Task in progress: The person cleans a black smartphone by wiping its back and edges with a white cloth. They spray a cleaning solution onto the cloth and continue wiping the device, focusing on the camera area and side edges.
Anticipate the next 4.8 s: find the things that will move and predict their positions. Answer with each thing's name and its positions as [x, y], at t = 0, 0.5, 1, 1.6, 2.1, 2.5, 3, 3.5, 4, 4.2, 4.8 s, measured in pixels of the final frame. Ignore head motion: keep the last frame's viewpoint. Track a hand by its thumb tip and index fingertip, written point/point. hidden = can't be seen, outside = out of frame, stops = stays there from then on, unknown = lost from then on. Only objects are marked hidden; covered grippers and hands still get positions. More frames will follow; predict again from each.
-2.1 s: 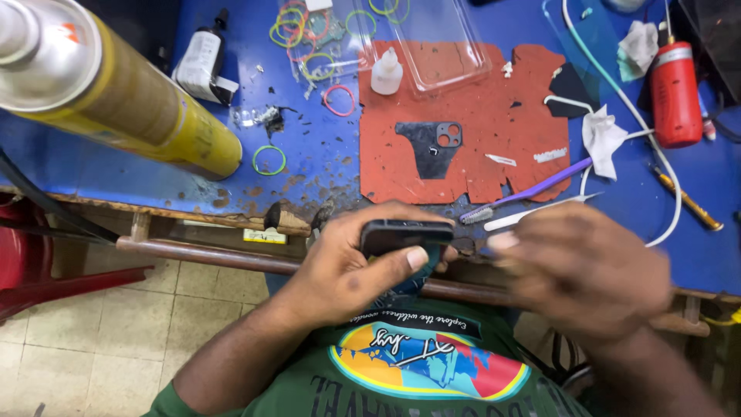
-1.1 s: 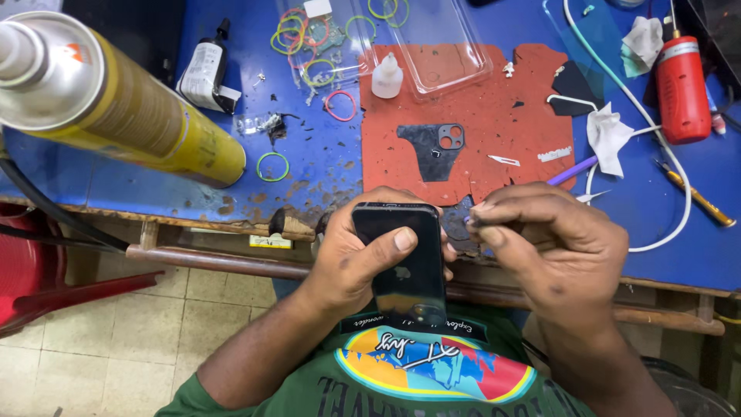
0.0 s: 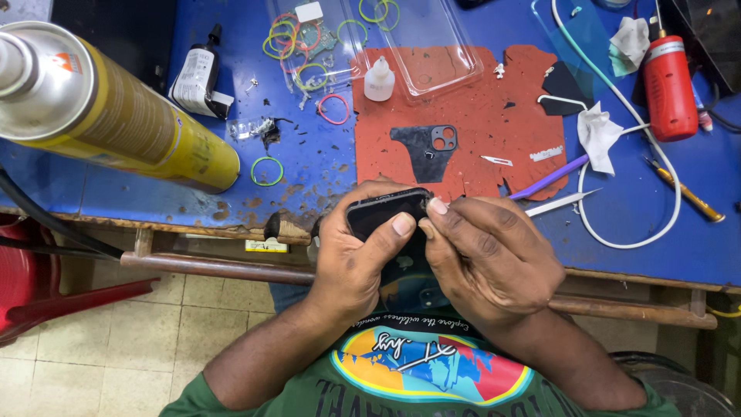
black smartphone: [396, 241] [393, 238] [385, 229] [379, 217] [370, 206] [368, 203] [369, 201] [366, 195] [364, 189] [365, 187] [398, 234]
small dark cleaning wad: [426, 205] [423, 211] [421, 217] [423, 222] [422, 229] [424, 231] [427, 236] [431, 247] [492, 223] [486, 217] [477, 209]
left hand: [407, 220]/[413, 202] [402, 212]/[406, 194] [391, 198]/[393, 178] [379, 179]/[382, 161] [362, 166]/[366, 147] [358, 160]/[364, 144] [360, 158]/[366, 141] [352, 148]/[359, 132] [337, 142]/[343, 117] [341, 142]/[348, 120] [412, 218]/[415, 192]
right hand: [433, 218]/[440, 200] [427, 224]/[438, 205] [424, 230]/[433, 214] [424, 233]/[433, 218] [422, 237]/[432, 226] [424, 244]/[432, 230] [428, 250]/[438, 236] [432, 255]/[442, 248] [506, 229]/[502, 216] [500, 221]/[508, 203] [492, 213]/[499, 193]

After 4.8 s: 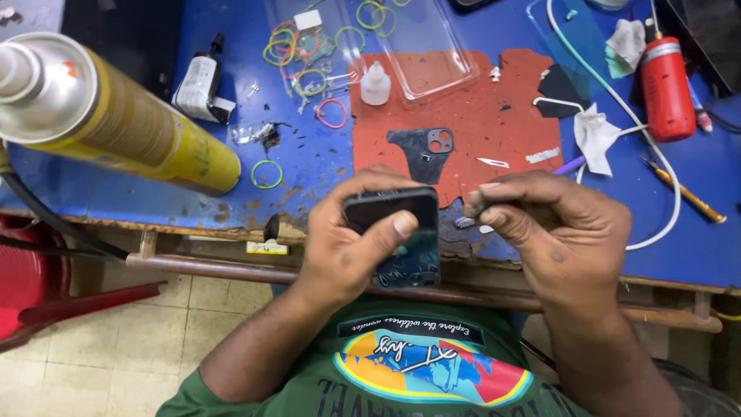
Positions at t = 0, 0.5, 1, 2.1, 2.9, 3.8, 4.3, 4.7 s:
black smartphone: [396, 234] [408, 237] [402, 248] [366, 188] [362, 180] stops
small dark cleaning wad: [474, 210] [490, 195] [507, 181] hidden hidden hidden hidden hidden
left hand: [409, 218]/[413, 193] [431, 235]/[433, 209] [407, 221]/[413, 194] [367, 163]/[370, 141] [410, 227]/[396, 181] [403, 229]/[394, 191] [400, 222]/[389, 183] [398, 222]/[390, 184]
right hand: [488, 214]/[494, 195] [442, 209]/[465, 201] [538, 184]/[516, 176] [461, 266]/[442, 272] [437, 233]/[446, 211] [424, 223]/[431, 209] [422, 236]/[429, 224] [426, 246]/[431, 235]

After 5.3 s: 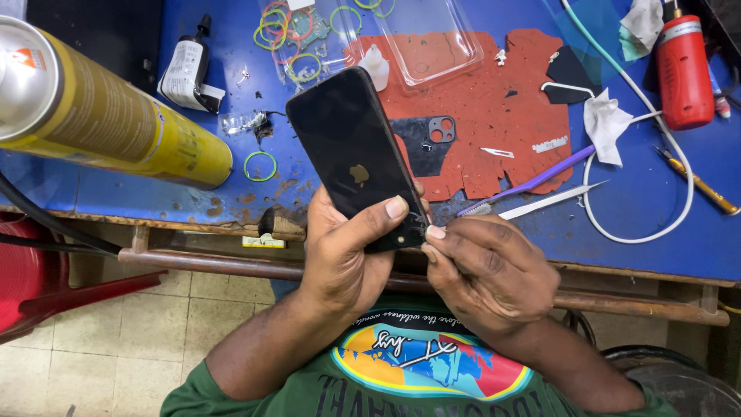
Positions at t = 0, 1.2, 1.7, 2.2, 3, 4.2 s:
black smartphone: [358, 159] [375, 168] [375, 167] [343, 156] [353, 166] [392, 195]
small dark cleaning wad: [424, 234] hidden hidden [489, 188] hidden hidden
left hand: [399, 203]/[393, 166] [398, 195]/[401, 170] [400, 192]/[398, 166] [384, 183]/[365, 148] [406, 202]/[396, 166] [340, 220]/[353, 158]
right hand: [430, 241]/[438, 229] [423, 244]/[435, 239] [414, 248]/[424, 240] [514, 213]/[501, 196] [432, 194]/[449, 174] [465, 210]/[473, 191]

